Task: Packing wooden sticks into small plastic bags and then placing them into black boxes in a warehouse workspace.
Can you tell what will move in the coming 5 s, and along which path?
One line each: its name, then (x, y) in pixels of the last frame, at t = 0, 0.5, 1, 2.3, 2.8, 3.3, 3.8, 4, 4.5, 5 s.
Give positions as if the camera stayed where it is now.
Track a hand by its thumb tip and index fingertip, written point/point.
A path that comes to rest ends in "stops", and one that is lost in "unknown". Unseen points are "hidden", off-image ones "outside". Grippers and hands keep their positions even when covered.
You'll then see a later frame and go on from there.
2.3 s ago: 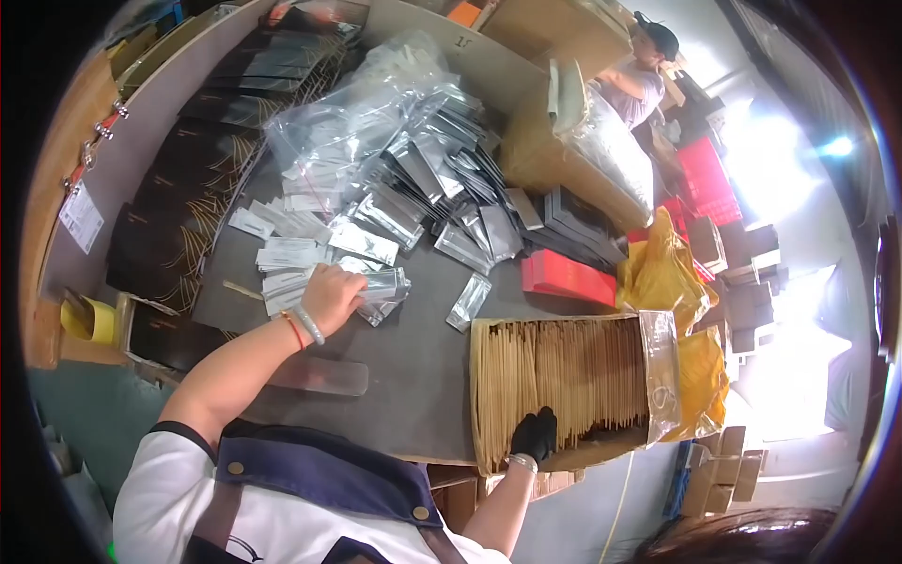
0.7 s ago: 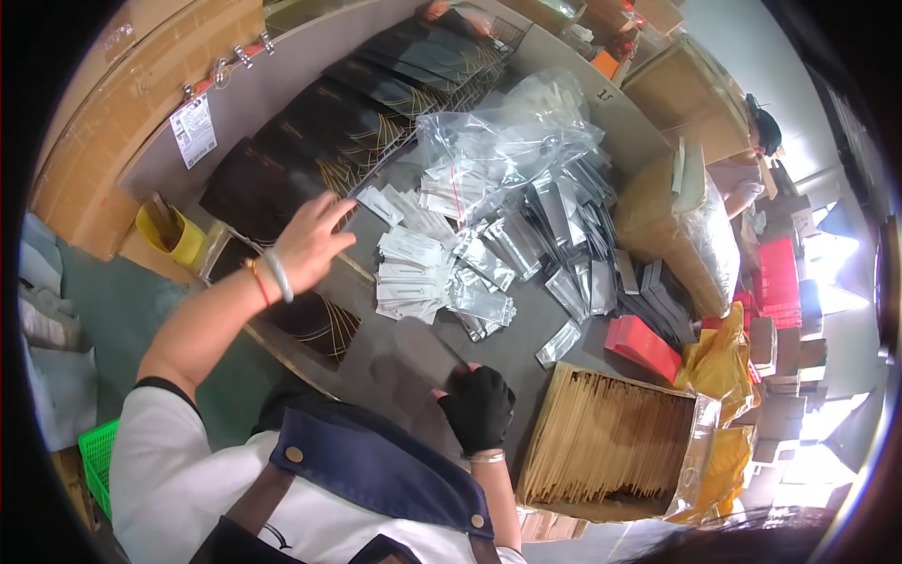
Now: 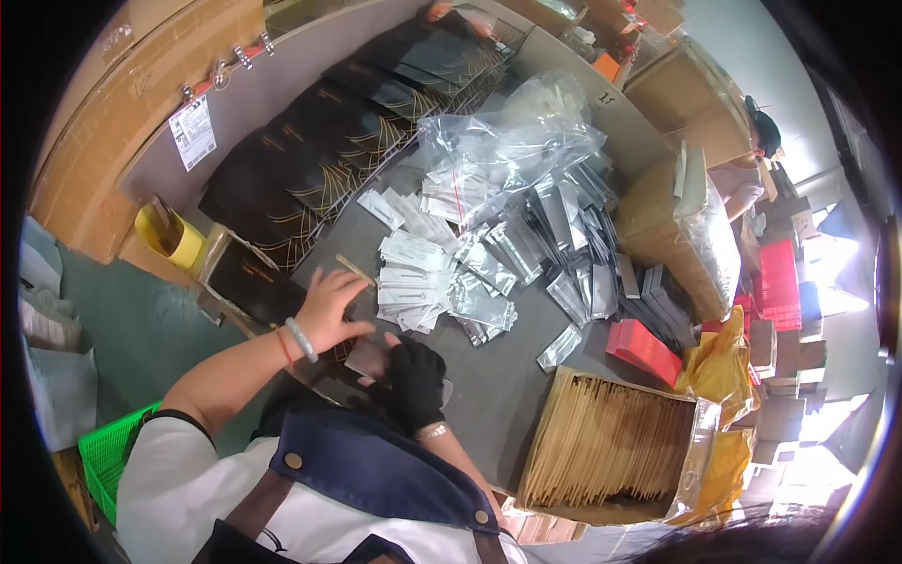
long translucent guide scoop: (390, 369) (405, 376) (405, 376) (405, 376) (405, 376) (440, 369) (411, 379) (383, 368) (407, 381) (407, 381)
black sleeve with gold lines: (275, 298) (275, 298) (275, 298) (289, 300) (293, 307) (268, 216) (258, 215) stops
silver packet with white sachet: hidden hidden (442, 277) (401, 376) hidden hidden hidden hidden hidden hidden
left hand: (366, 328)/(365, 280) (393, 262)/(393, 254) (430, 279)/(425, 273) (345, 375)/(364, 337) (371, 386)/(394, 347) (330, 267)/(348, 258) (349, 354)/(336, 295) (353, 354)/(341, 295) (394, 273)/(391, 268) (457, 306)/(459, 291)
right hand: (373, 378)/(396, 343) (573, 458)/(588, 458) (570, 462)/(576, 464) (455, 408)/(453, 395) (398, 382)/(409, 370) (431, 399)/(459, 373) (411, 406)/(438, 376) (375, 391)/(399, 356) (546, 429)/(565, 423) (568, 465)/(573, 468)

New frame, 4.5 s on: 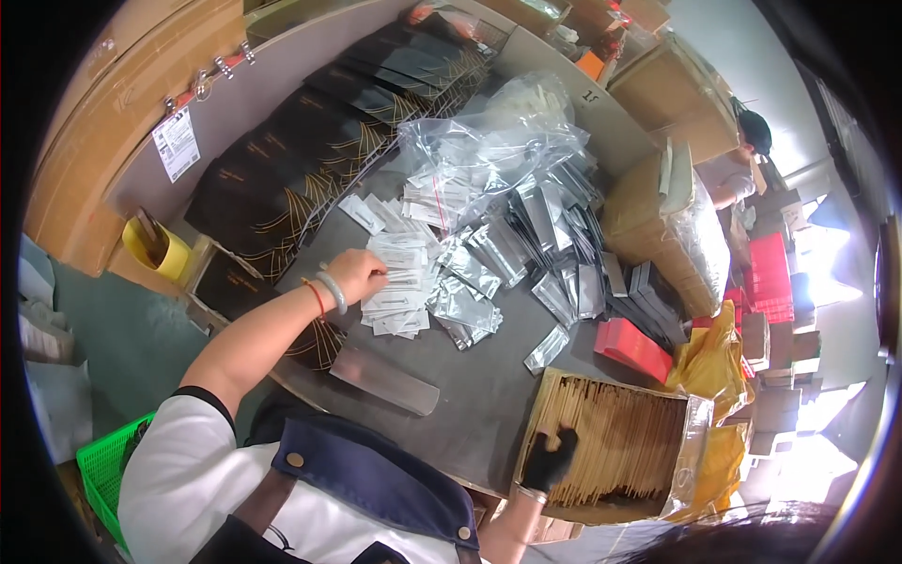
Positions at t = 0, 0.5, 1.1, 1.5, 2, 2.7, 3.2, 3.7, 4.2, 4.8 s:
long translucent guide scoop: (383, 381) (383, 381) (383, 381) (383, 381) (390, 379) (407, 386) (384, 379) (361, 372) (408, 386) (408, 386)
black sleeve with gold lines: (242, 293) (242, 293) (242, 293) (266, 311) (277, 315) (245, 230) stops
wooden chopsticks: hidden hidden (494, 389) (384, 374) hidden hidden hidden hidden hidden hidden
silver packet with white sachet: hidden (472, 311) (393, 386) (376, 384) hidden hidden hidden hidden hidden hidden
left hand: (384, 279)/(381, 274) (447, 311)/(449, 296) (371, 382)/(379, 363) (343, 392)/(364, 348) (357, 384)/(378, 374) (344, 363)/(330, 303) (345, 364)/(335, 308) (346, 359)/(342, 306) (369, 297)/(379, 286) (425, 288)/(423, 283)
right hand: (540, 432)/(559, 426) (563, 467)/(568, 470) (513, 431)/(513, 422) (415, 398)/(416, 387) (383, 396)/(405, 369) (407, 412)/(433, 383) unknown

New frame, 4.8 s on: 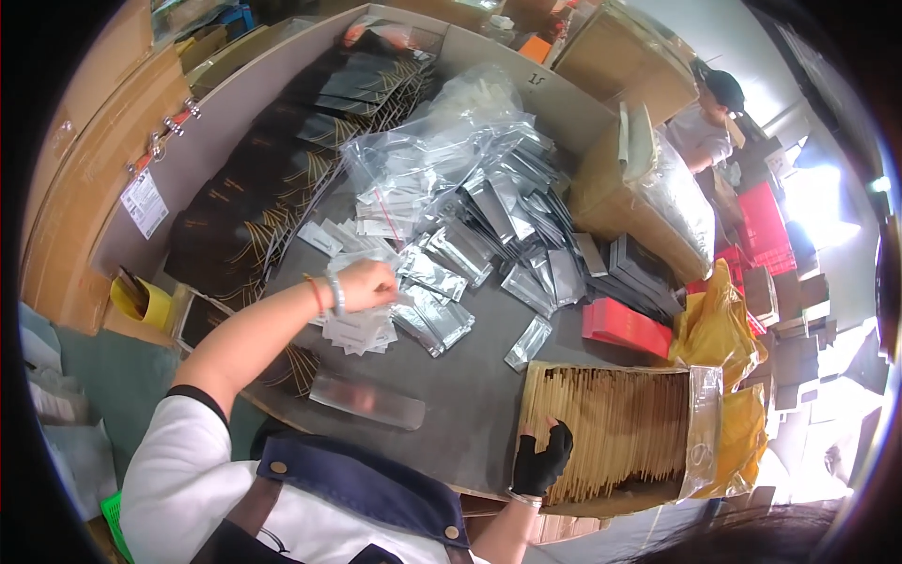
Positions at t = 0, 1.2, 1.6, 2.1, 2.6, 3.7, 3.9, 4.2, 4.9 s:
black sleeve with gold lines: (206, 321) (239, 345) (243, 348) (250, 349) (213, 270) stops
black sleeve with gold lines: hidden hidden hidden hidden (211, 327) (211, 327) (211, 327) (211, 327) (242, 339)
silver packet with white sachet: (403, 298) (364, 401) (357, 398) hidden hidden hidden hidden hidden hidden
silver packet with white sachet: hidden hidden hidden hidden hidden hidden (435, 277) (437, 288) (371, 404)
left hand: (390, 301)/(388, 297) (312, 407)/(324, 366) (330, 416)/(344, 372) (330, 392)/(341, 389) (323, 387)/(301, 335) (412, 309)/(408, 304) (422, 286)/(429, 272) (417, 299)/(427, 276) (328, 408)/(337, 367)
right hand: (528, 431)/(549, 423) (449, 429)/(444, 413) (413, 408)/(419, 403) (379, 422)/(396, 389) (391, 424)/(413, 394) (568, 463)/(581, 459) (564, 463)/(572, 462) (563, 463)/(570, 463) (441, 428)/(438, 410)

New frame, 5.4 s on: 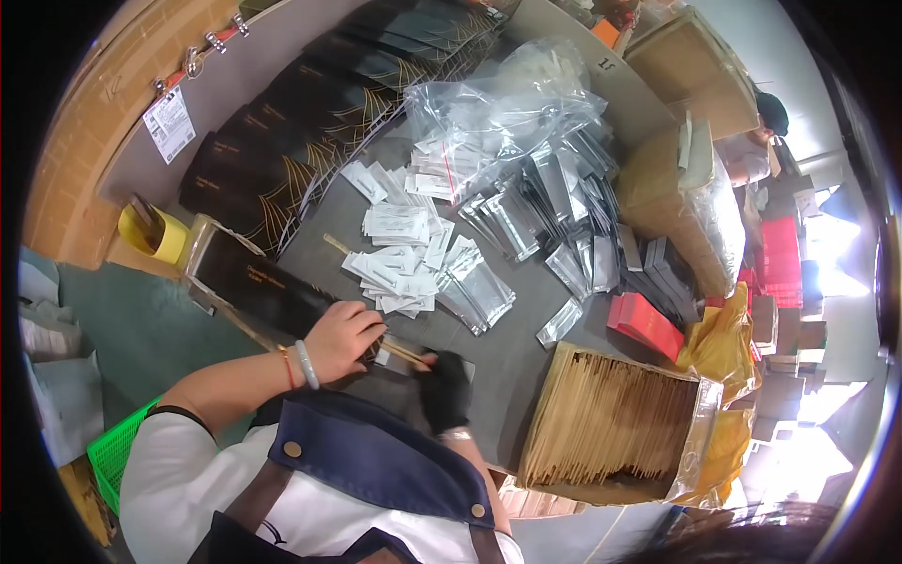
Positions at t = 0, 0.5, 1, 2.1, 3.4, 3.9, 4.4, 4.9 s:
long translucent guide scoop: (411, 360) (429, 351) (405, 363) (413, 364) (413, 364) (413, 364) (427, 349) (409, 363)
black sleeve with gold lines: (273, 290) (271, 235) (232, 208) (232, 208) (232, 208) (232, 208) hidden hidden
black sleeve with gold lines: hidden (249, 277) (249, 277) (249, 277) (270, 291) (274, 292) (268, 227) (231, 213)
left hand: (359, 370)/(382, 330) (338, 284)/(348, 282) (347, 340)/(332, 280) (384, 284)/(386, 278) (350, 362)/(366, 323) (361, 371)/(384, 331) (332, 283)/(339, 280) (347, 339)/(333, 281)
right hand: (412, 366)/(422, 352) (421, 385)/(447, 354) (411, 393)/(436, 359) (567, 443)/(577, 444) (461, 391)/(460, 374) (417, 367)/(425, 359) (423, 381)/(451, 353) (413, 389)/(439, 360)

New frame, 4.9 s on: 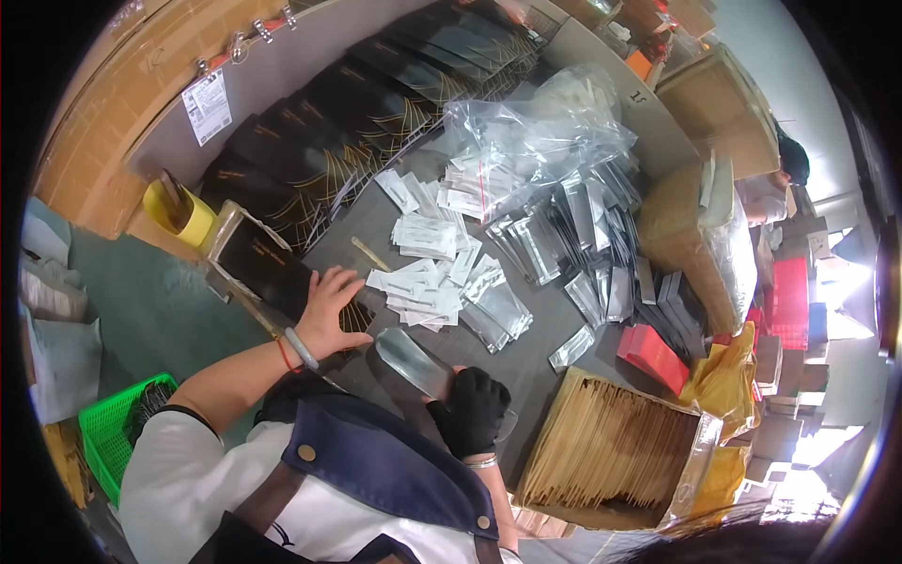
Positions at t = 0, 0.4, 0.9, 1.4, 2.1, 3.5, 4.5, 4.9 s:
long translucent guide scoop: (430, 374) (389, 356) (420, 372) (420, 372) (420, 372) (434, 372) (412, 377) (425, 374)
black sleeve with gold lines: (279, 278) (279, 278) (279, 278) (279, 278) (298, 283) (261, 199) stops
silver packet with white sachet: hidden hidden hidden (495, 302) (411, 369) hidden hidden hidden
left hand: (365, 343)/(358, 284) (366, 335)/(365, 284) (393, 266)/(394, 264) (475, 304)/(488, 291) (361, 364)/(382, 329) (362, 327)/(346, 306) (363, 339)/(351, 313) (401, 301)/(405, 282)
right hand: (426, 399)/(455, 373) (378, 377)/(404, 343) (570, 454)/(584, 456) (564, 468)/(571, 467) (465, 405)/(467, 391) (428, 397)/(460, 374) (407, 398)/(438, 372) (454, 382)/(483, 362)

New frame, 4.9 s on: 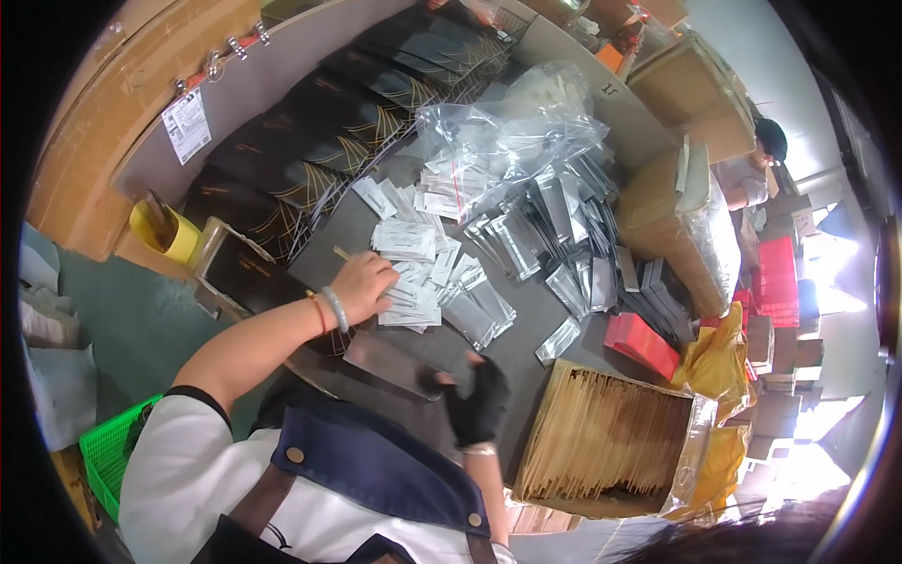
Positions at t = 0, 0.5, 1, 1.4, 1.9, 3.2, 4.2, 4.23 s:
long translucent guide scoop: (393, 365) (393, 365) (393, 365) (393, 365) (393, 365) (414, 377) (405, 371) (405, 371)
black sleeve with gold lines: (264, 286) (264, 286) (264, 286) (264, 286) (279, 298) (245, 211) stops
wooden chopsticks: hidden hidden (609, 433) (463, 365) (413, 369) hidden hidden hidden
silver packet with white sachet: hidden (473, 309) (471, 317) (406, 373) (396, 369) hidden hidden hidden
left hand: (386, 305)/(389, 287) (457, 309)/(461, 301) (453, 320)/(467, 306) (383, 372)/(398, 354) (355, 378)/(380, 337) (355, 348)/(344, 291) (390, 291)/(388, 286) (390, 287)/(388, 283)
right hand: (443, 381)/(470, 360) (563, 459)/(567, 462) (578, 469)/(576, 471) (494, 409)/(496, 394) (439, 384)/(441, 378) (412, 401)/(441, 373) (543, 432)/(564, 429) (557, 443)/(575, 443)

